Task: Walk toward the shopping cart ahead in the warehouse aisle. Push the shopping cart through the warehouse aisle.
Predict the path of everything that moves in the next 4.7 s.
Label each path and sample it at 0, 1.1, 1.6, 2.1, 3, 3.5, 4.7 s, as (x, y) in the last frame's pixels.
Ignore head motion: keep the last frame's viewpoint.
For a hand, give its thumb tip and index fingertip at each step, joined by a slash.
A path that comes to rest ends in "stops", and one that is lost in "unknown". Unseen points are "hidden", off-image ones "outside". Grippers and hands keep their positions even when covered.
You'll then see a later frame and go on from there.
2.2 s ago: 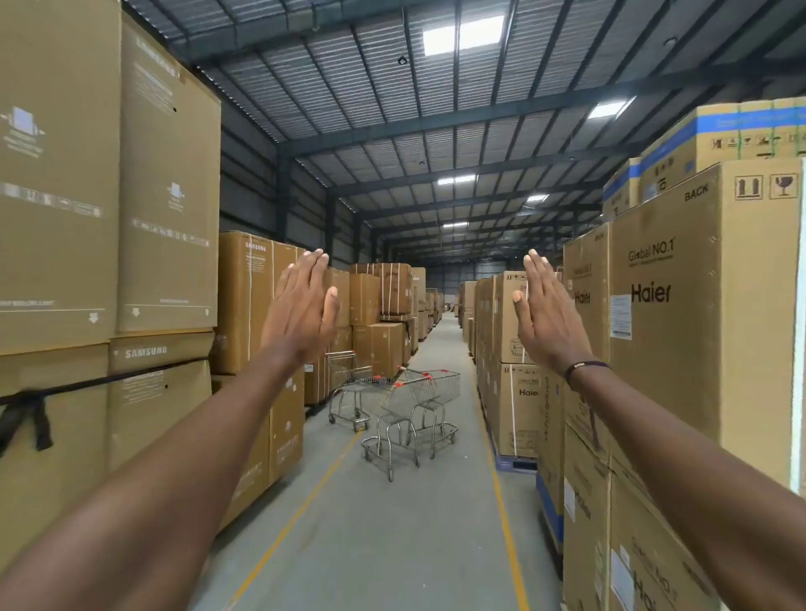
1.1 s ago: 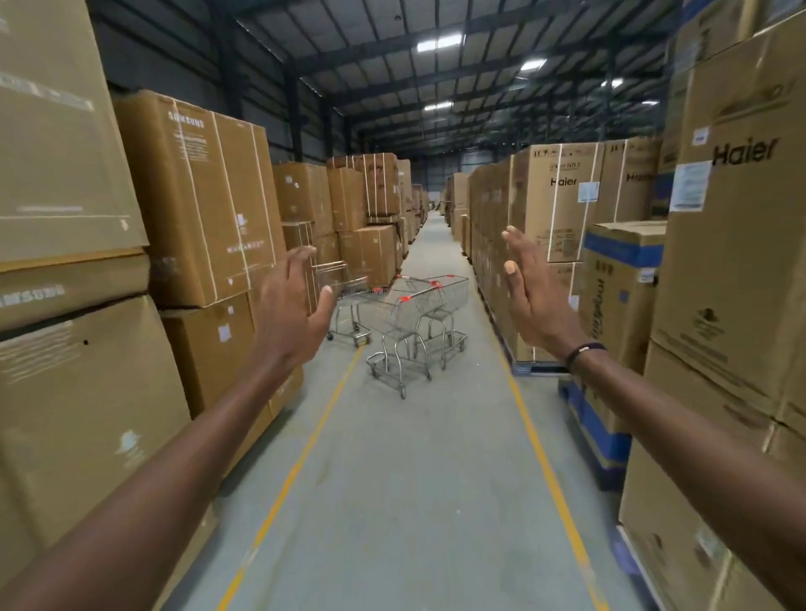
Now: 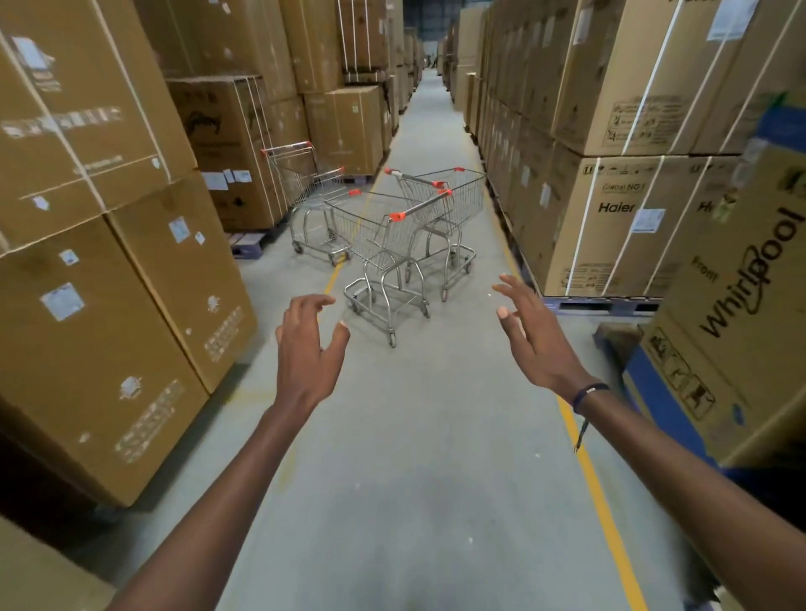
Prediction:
wire shopping cart with red trim: (382, 249) (382, 249) (403, 179) (403, 185) (410, 190) (400, 202) (379, 261)
left hand: (340, 326)/(335, 306) (422, 191)/(417, 187) (416, 187)/(411, 194) (424, 195)/(414, 214) (432, 202)/(429, 221) (431, 214)/(434, 234) (413, 261)/(437, 272)
right hand: (502, 308)/(492, 289) (461, 186)/(461, 189) (441, 178)/(443, 181) (434, 190)/(441, 197) (441, 201)/(448, 203) (431, 210)/(433, 210) (389, 252)/(372, 257)

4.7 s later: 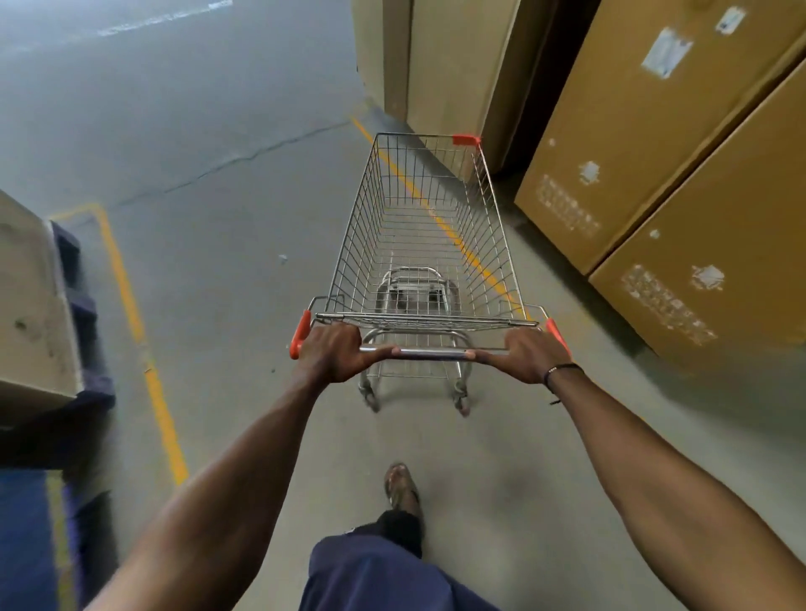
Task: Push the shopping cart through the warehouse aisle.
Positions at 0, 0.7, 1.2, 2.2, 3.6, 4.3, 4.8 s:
wire shopping cart with red trim: (422, 256) (355, 103) (333, 22) outside outside outside outside
left hand: (396, 348)/(341, 364) (354, 171)/(315, 199) (342, 84)/(314, 108) outside outside outside outside
right hand: (469, 349)/(519, 364) (407, 168)/(447, 179) (385, 82)/(418, 90) outside outside outside outside

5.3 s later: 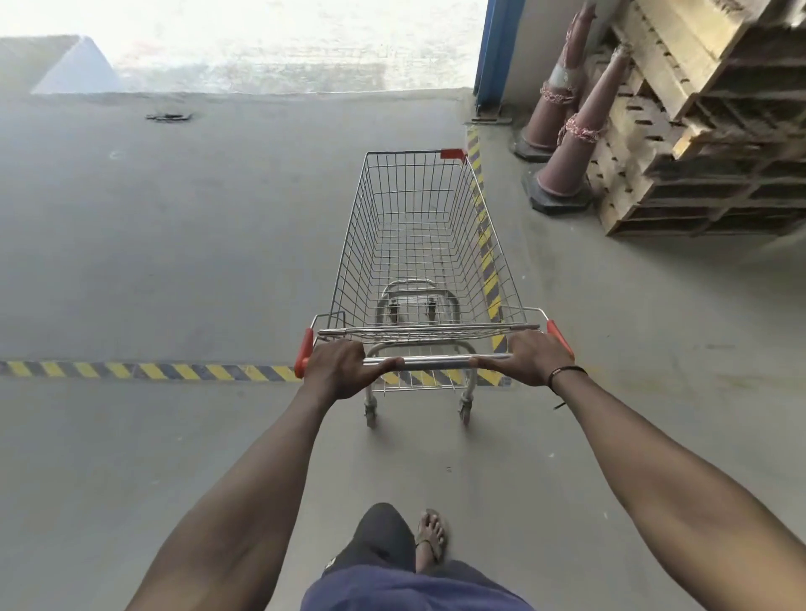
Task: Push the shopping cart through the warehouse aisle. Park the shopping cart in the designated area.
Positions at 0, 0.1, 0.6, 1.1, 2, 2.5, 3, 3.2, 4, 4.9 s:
wire shopping cart with red trim: (418, 267) (419, 230) (422, 91) (439, 23) outside outside (394, 18) (394, 27) (423, 69) (341, 163)
left hand: (404, 363)/(346, 379) (404, 324)/(349, 341) (411, 167)/(370, 187) (424, 93)/(391, 106) (420, 51)/(390, 65) (401, 64)/(371, 79) (390, 92)/(360, 108) (389, 101)/(356, 116) (406, 143)/(378, 160) (87, 307)/(76, 314)
right hand: (472, 357)/(524, 368) (468, 320)/(518, 333) (459, 171)/(497, 186) (466, 97)/(498, 108) (455, 49)/(485, 67) (438, 58)/(469, 73) (431, 91)/(464, 101) (431, 101)/(464, 115) (458, 144)/(492, 155) (132, 265)/(153, 253)

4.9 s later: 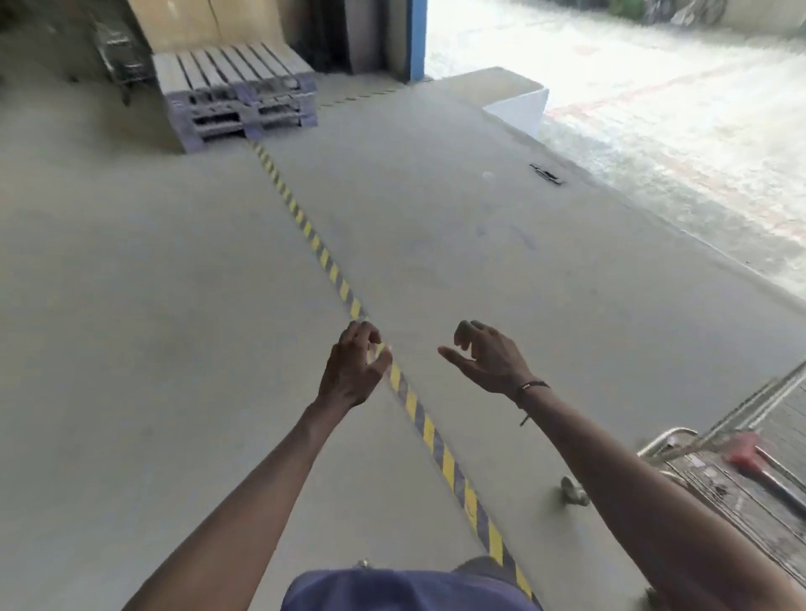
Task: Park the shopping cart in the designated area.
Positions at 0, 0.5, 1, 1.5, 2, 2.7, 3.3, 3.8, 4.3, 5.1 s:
left hand: (387, 350)/(377, 347) (76, 405)/(65, 410) outside outside outside unknown
right hand: (439, 348)/(461, 348) (146, 350)/(170, 340) outside outside outside outside unknown

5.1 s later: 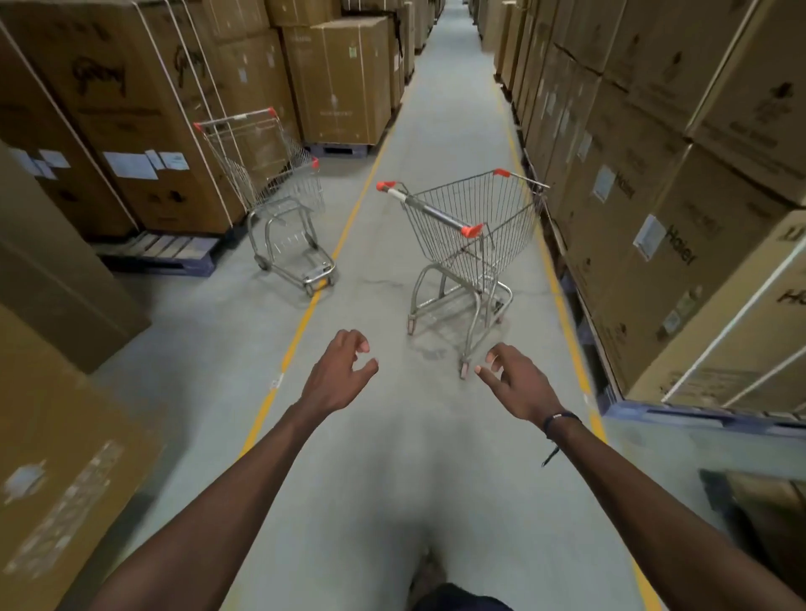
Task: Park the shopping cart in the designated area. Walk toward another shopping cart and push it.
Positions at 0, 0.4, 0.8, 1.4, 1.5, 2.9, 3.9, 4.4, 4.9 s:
wire shopping cart with red trim and taped handle: (470, 244) (470, 244) (463, 244) (477, 250) (478, 251) (476, 327) (434, 487) outside outside
left hand: (375, 361)/(365, 354) (390, 244)/(382, 243) (401, 195)/(395, 195) (411, 190)/(401, 204) (410, 192)/(400, 205) (342, 226)/(365, 232) (337, 293)/(367, 289) (353, 366)/(397, 363) (385, 518)/(448, 528)
right hand: (479, 368)/(491, 369) (472, 247)/(483, 248) (454, 207)/(464, 211) (435, 218)/(453, 236) (434, 217)/(452, 234) (338, 259)/(330, 283) (298, 315)/(267, 347) (297, 373)/(259, 403) (312, 525)/(256, 537)

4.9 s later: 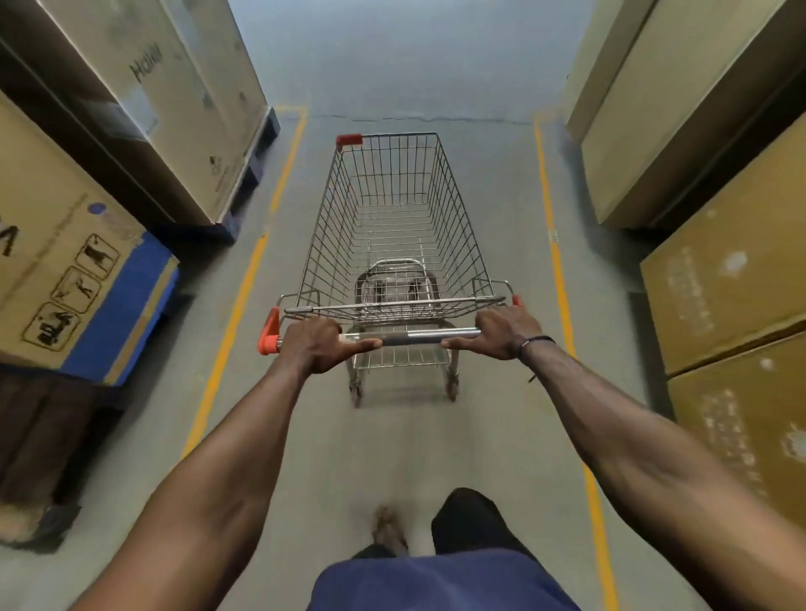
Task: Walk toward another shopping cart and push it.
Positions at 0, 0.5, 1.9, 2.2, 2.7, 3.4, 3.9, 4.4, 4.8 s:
wire shopping cart with red trim and taped handle: (395, 249) (392, 126) outside outside outside outside outside outside outside
left hand: (380, 344)/(328, 355) (376, 192)/(333, 203) outside outside outside outside outside outside outside
right hand: (445, 342)/(494, 341) (427, 194)/(468, 206) outside outside outside outside outside outside outside

